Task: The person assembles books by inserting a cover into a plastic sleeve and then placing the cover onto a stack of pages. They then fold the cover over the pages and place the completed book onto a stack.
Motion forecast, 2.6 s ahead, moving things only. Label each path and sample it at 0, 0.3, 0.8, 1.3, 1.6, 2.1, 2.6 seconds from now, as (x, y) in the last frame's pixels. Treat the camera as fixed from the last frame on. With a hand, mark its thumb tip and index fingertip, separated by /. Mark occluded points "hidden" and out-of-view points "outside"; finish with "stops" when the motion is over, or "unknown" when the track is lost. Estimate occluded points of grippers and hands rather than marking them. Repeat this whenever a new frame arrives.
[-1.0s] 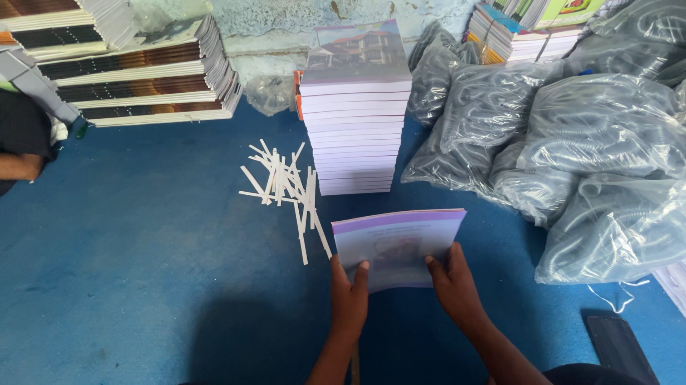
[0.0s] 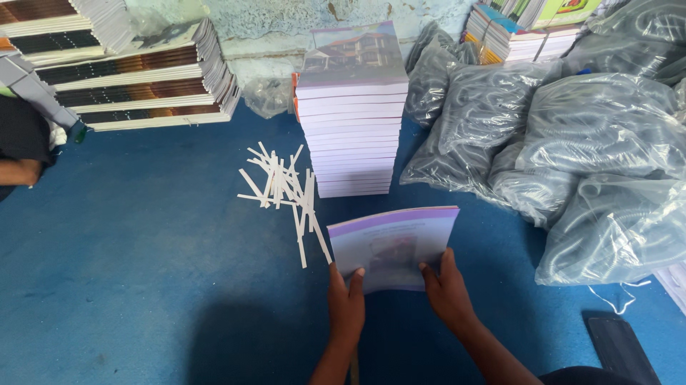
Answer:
left hand: (360, 268)/(339, 259) (360, 268)/(339, 259) (356, 282)/(334, 265) stops

